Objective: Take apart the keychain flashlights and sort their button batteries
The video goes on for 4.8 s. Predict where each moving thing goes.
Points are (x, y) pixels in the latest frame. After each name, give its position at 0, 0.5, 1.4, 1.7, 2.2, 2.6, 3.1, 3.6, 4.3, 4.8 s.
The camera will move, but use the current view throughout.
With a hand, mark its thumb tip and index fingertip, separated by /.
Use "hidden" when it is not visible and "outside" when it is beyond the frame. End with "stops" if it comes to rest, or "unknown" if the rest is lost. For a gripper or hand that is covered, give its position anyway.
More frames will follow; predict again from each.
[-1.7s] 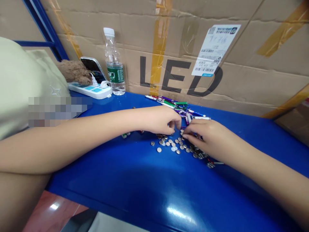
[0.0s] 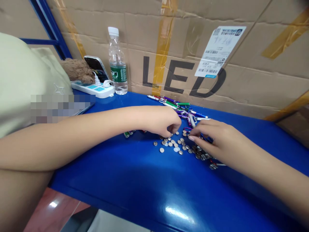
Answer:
purple keychain flashlight: (181, 114) (181, 114) (181, 114) (181, 114) (181, 114) (181, 114) (181, 114) (181, 114) (181, 114) (175, 116)
left hand: (168, 133)/(172, 135) (171, 134)/(172, 137) (169, 139)/(172, 143) (169, 141)/(170, 142) (177, 143)/(176, 141) (179, 143)/(178, 143) (181, 121)/(173, 125) (180, 115)/(173, 120) (172, 119)/(174, 116) (172, 121)/(174, 115)
right hand: (191, 136)/(190, 139) (189, 146)/(186, 146) (191, 147)/(188, 149) (192, 144)/(190, 147) (190, 146)/(187, 149) (182, 150)/(179, 151) (186, 148)/(186, 150) (183, 149)/(188, 154) (200, 122)/(196, 121) (196, 125)/(191, 122)

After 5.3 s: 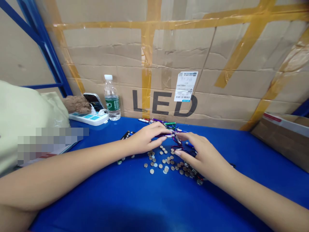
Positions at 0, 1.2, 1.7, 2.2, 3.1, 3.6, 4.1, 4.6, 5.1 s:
purple keychain flashlight: (168, 136) (174, 143) (172, 149) (174, 147) (176, 148) (176, 145) (177, 147) (174, 148) (168, 138)
flashlight end cap with purple carabiner: hidden hidden (182, 150) (189, 154) (185, 151) (188, 149) (188, 145) (190, 142) (205, 148)
left hand: (166, 139)/(173, 134) (172, 138)/(178, 141) (180, 153)/(183, 149) (177, 151)/(183, 148) (178, 152)/(185, 148) (177, 150)/(189, 144) (180, 152)/(187, 144) (181, 155)/(188, 149) (174, 143)/(177, 137)
right hand: (175, 150)/(175, 136) (176, 151)/(176, 155) (174, 156)/(180, 162) (179, 151)/(186, 162) (181, 152)/(187, 158) (180, 150)/(184, 155) (184, 147)/(188, 152) (185, 144)/(189, 151) (199, 149)/(207, 156)

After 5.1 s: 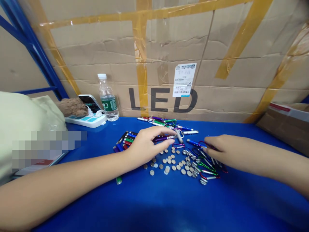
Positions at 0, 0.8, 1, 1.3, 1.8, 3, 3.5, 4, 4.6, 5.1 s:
purple keychain flashlight: (164, 139) (176, 152) (177, 151) (175, 148) (176, 146) (152, 145) (141, 127) (137, 132) hidden hidden
left hand: (173, 141)/(176, 135) (178, 157)/(181, 148) (177, 153)/(181, 148) (177, 152)/(180, 145) (180, 145)/(177, 150) (157, 154)/(162, 154) (147, 132)/(149, 131) (145, 134)/(143, 135) (156, 151)/(159, 153) (157, 155)/(160, 158)
right hand: (200, 146)/(209, 153) (180, 142)/(201, 165) (178, 145)/(198, 168) (177, 141)/(192, 163) (181, 143)/(188, 157) (185, 173)/(190, 180) (184, 174)/(189, 180) (178, 169)/(185, 175) (171, 168)/(170, 163) (172, 167)/(171, 161)

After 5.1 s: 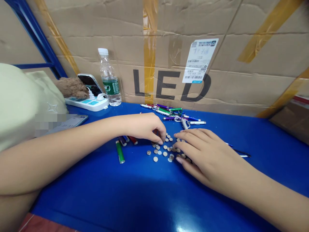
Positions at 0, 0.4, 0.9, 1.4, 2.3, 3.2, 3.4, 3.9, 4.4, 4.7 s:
purple keychain flashlight: (169, 119) (169, 119) (169, 119) (171, 117) (177, 124) (153, 139) (151, 138) (158, 137) (163, 151) (160, 144)
left hand: (162, 143)/(164, 145) (160, 117)/(159, 118) (152, 114)/(152, 114) (168, 120)/(169, 115) (168, 118)/(168, 115) (166, 131)/(169, 125) (164, 130)/(169, 122) (166, 135)/(173, 127) (174, 144)/(177, 136) (170, 141)/(175, 131)
right hand: (178, 156)/(176, 150) (179, 154)/(175, 150) (180, 154)/(176, 150) (180, 150)/(176, 146) (184, 119)/(185, 126) (174, 136)/(168, 131) (173, 135)/(167, 130) (167, 135)/(170, 135) (186, 119)/(185, 114) (218, 123)/(220, 119)

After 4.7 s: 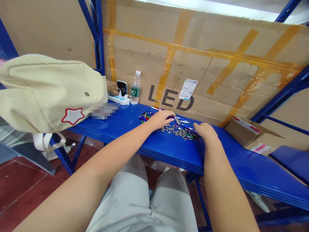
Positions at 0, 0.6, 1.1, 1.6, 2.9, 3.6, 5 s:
purple keychain flashlight: (170, 117) (176, 119) (174, 119) (175, 120) hidden hidden hidden
left hand: (173, 119)/(175, 117) (177, 122)/(179, 121) (178, 117)/(175, 122) (180, 118)/(170, 122) (164, 130)/(167, 130) (165, 128)/(167, 127) (162, 121)/(168, 121)
right hand: (194, 119)/(196, 118) (172, 120)/(171, 119) (173, 116)/(173, 116) (176, 115)/(177, 121) (172, 123)/(175, 127) (175, 130)/(178, 136) (169, 130)/(168, 131)

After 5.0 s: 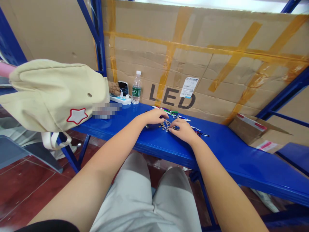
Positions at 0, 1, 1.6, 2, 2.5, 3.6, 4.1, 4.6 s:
silver keychain flashlight: hidden hidden (184, 116) (178, 111) (167, 112) (170, 113) (169, 114) (169, 120)
flashlight end cap with silver carabiner: hidden hidden hidden hidden (171, 111) (176, 113) (176, 113) (196, 112)
left hand: (163, 120)/(168, 119) (151, 116)/(154, 118) (158, 113)/(162, 114) (162, 113)/(164, 110) (171, 113)/(170, 114) (172, 114)/(172, 118) (173, 115)/(172, 119) (174, 121)/(166, 125)
right hand: (170, 128)/(169, 129) (170, 128)/(170, 130) (181, 118)/(183, 117) (178, 114)/(179, 114) (174, 110)/(173, 116) (171, 118)/(173, 118) (172, 117)/(173, 116) (188, 115)/(189, 114)

